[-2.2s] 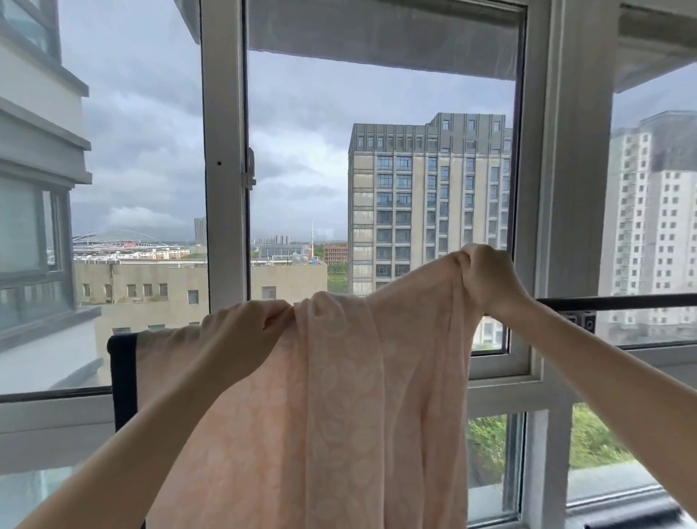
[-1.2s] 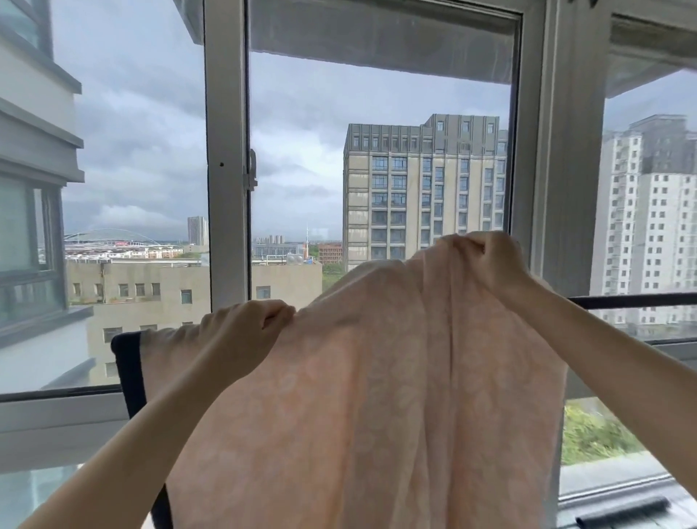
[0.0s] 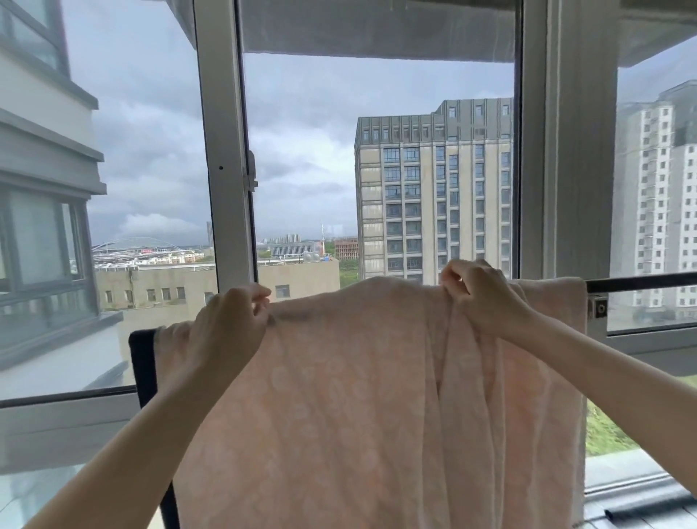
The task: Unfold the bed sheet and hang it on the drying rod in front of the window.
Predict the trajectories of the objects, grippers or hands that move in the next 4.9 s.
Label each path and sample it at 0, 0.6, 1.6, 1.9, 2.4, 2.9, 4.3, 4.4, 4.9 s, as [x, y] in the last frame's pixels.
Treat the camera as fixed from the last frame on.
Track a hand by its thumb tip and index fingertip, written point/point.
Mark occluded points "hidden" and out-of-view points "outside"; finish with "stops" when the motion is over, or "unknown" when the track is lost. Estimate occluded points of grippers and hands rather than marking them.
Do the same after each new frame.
pink patterned bed sheet: [370, 404] [406, 396] [413, 397] [412, 395] [412, 401] [420, 404] [447, 399] [453, 389] [480, 389]
left hand: [264, 304]/[276, 298] [380, 291]/[353, 321] [379, 275]/[387, 280] [348, 285]/[353, 292] [428, 288]/[425, 293] [422, 276]/[415, 296] [491, 284]/[489, 284] [496, 285]/[491, 286] [462, 269]/[455, 278]
right hand: [444, 276]/[442, 287] [482, 257]/[480, 274] [481, 286]/[476, 282] [508, 257]/[499, 258] [492, 288]/[478, 287] [518, 273]/[504, 280] [544, 279]/[526, 281] [553, 280]/[537, 280] [575, 269]/[563, 278]

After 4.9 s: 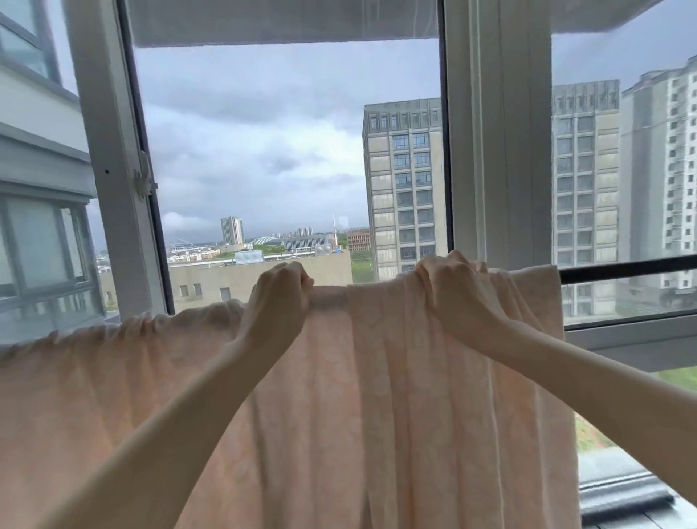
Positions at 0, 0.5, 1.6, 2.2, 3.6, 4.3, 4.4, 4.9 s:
pink patterned bed sheet: [310, 409] [371, 412] [354, 409] [353, 415] [416, 401] [451, 381] [455, 379] [486, 375]
left hand: [307, 275]/[304, 285] [300, 279]/[304, 290] [271, 277]/[276, 281] [377, 291]/[380, 289] [454, 283]/[451, 285] [418, 270]/[425, 270] [432, 270]/[438, 260] [500, 248]/[501, 255]
right hand: [435, 270]/[425, 281] [507, 258]/[511, 278] [470, 248]/[467, 258] [441, 285]/[435, 283] [520, 256]/[515, 273] [574, 266]/[563, 262] [575, 266]/[564, 262] [592, 234]/[575, 236]

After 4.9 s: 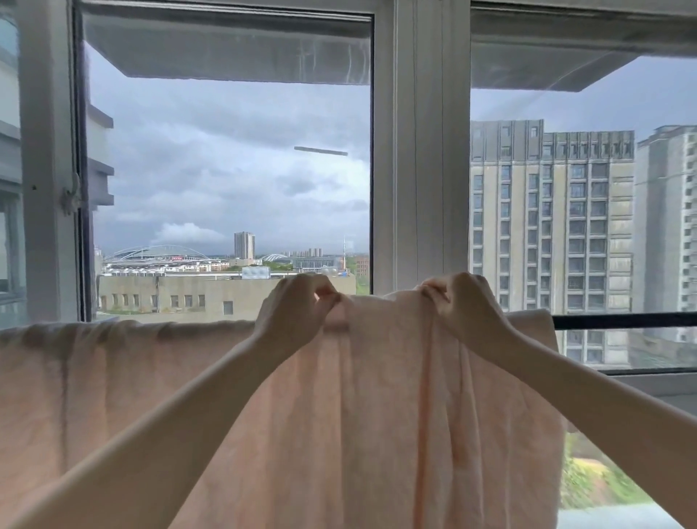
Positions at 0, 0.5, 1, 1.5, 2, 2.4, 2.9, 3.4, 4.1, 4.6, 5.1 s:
pink patterned bed sheet: [294, 420] [328, 421] [320, 419] [316, 416] [323, 411] [325, 408] [337, 382] [354, 401] [398, 409] [403, 412] [383, 419]
left hand: [337, 293]/[337, 300] [336, 305]/[321, 324] [357, 306]/[352, 311] [362, 320]/[355, 317] [330, 293]/[328, 299] [325, 296]/[325, 301] [307, 278]/[307, 285] [323, 302]/[324, 306] [399, 303]/[384, 327] [507, 326]/[493, 311] [527, 344]/[514, 332]
right hand: [427, 287]/[417, 288] [457, 310]/[452, 305] [465, 309]/[469, 329] [431, 319]/[431, 323] [457, 309]/[451, 310] [471, 325]/[465, 317] [491, 261]/[486, 262] [501, 276]/[497, 289] [569, 307]/[563, 308] [581, 312]/[587, 295] [534, 297]/[518, 279]

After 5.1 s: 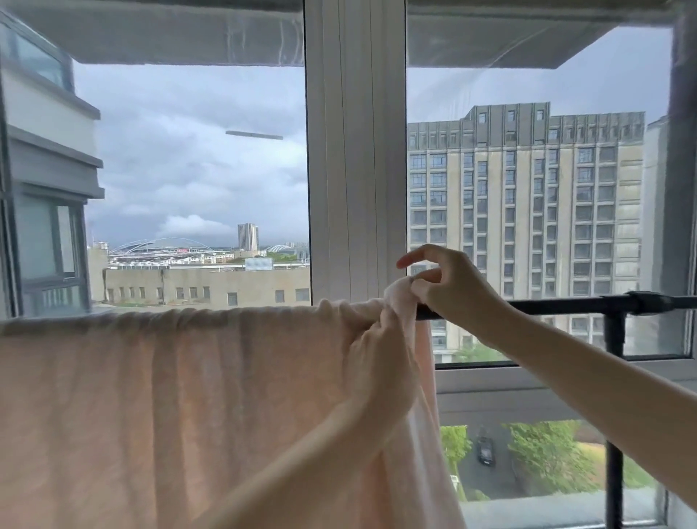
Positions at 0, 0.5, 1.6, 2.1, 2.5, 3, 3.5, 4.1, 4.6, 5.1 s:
pink patterned bed sheet: [229, 417] [172, 432] outside outside outside outside [133, 455] [249, 442] [260, 436] [307, 427]
left hand: [405, 335]/[398, 322] [373, 332]/[368, 312] [184, 313]/[168, 331] unknown
right hand: [413, 286]/[395, 267] [359, 326]/[347, 308] [227, 310]/[215, 294] [191, 317]/[189, 314] [183, 303]/[176, 308] [289, 232]/[284, 234] [378, 229]/[375, 234] [460, 271]/[456, 277] [461, 253]/[474, 276] [447, 291]/[447, 295]

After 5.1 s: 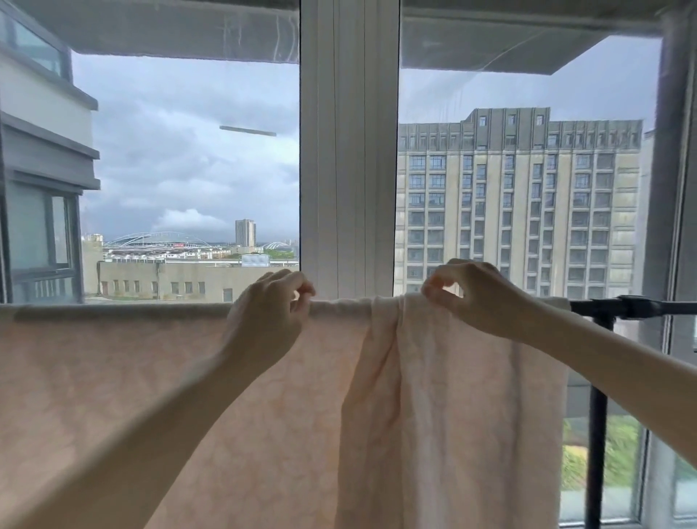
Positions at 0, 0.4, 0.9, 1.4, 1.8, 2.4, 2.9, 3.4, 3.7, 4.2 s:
pink patterned bed sheet: [283, 414] [279, 410] [287, 405] [322, 402] [323, 398] [336, 389] [361, 381] [385, 376] [416, 392] [421, 408]
left hand: [307, 291]/[314, 294] [342, 304]/[345, 304] [326, 279]/[329, 284] [357, 302]/[363, 302] [360, 296]/[357, 303] [328, 274]/[334, 283] [418, 288]/[414, 287] [422, 281]/[406, 293] [421, 285]/[410, 299] [421, 263]/[411, 275]
right hand: [424, 287]/[425, 291] [441, 305]/[433, 311] [474, 257]/[463, 272] [485, 288]/[495, 292] [473, 307]/[462, 297] [503, 259]/[496, 271] [510, 283]/[510, 300] [513, 283]/[499, 287] [530, 302]/[513, 294] [555, 261]/[542, 261]

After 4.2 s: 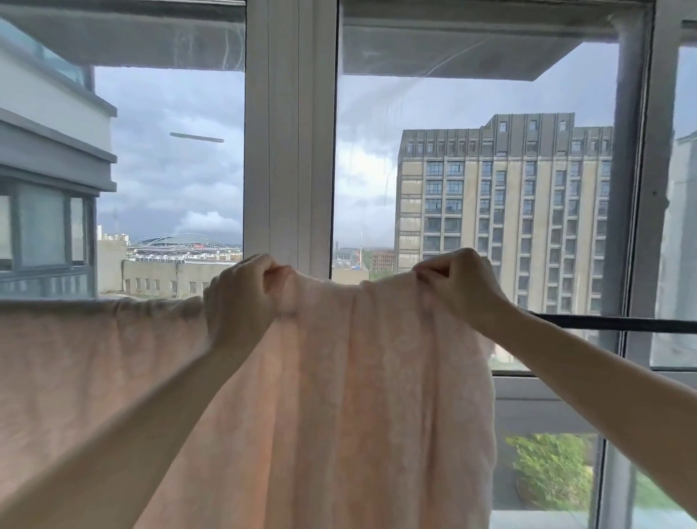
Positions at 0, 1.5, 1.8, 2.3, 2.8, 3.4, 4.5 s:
pink patterned bed sheet: [261, 409] [322, 417] [323, 418] [333, 405] [332, 412] [332, 421] [343, 418]
left hand: [286, 267]/[277, 279] [321, 288]/[320, 296] [382, 310]/[375, 310] [320, 285]/[317, 289] [395, 307]/[393, 305] [359, 294]/[369, 287] [390, 292]/[388, 299]
right hand: [424, 269]/[415, 269] [520, 300]/[511, 302] [472, 319]/[470, 308] [540, 272]/[539, 267] [496, 307]/[478, 299] [508, 298]/[500, 297] [485, 284]/[485, 288]

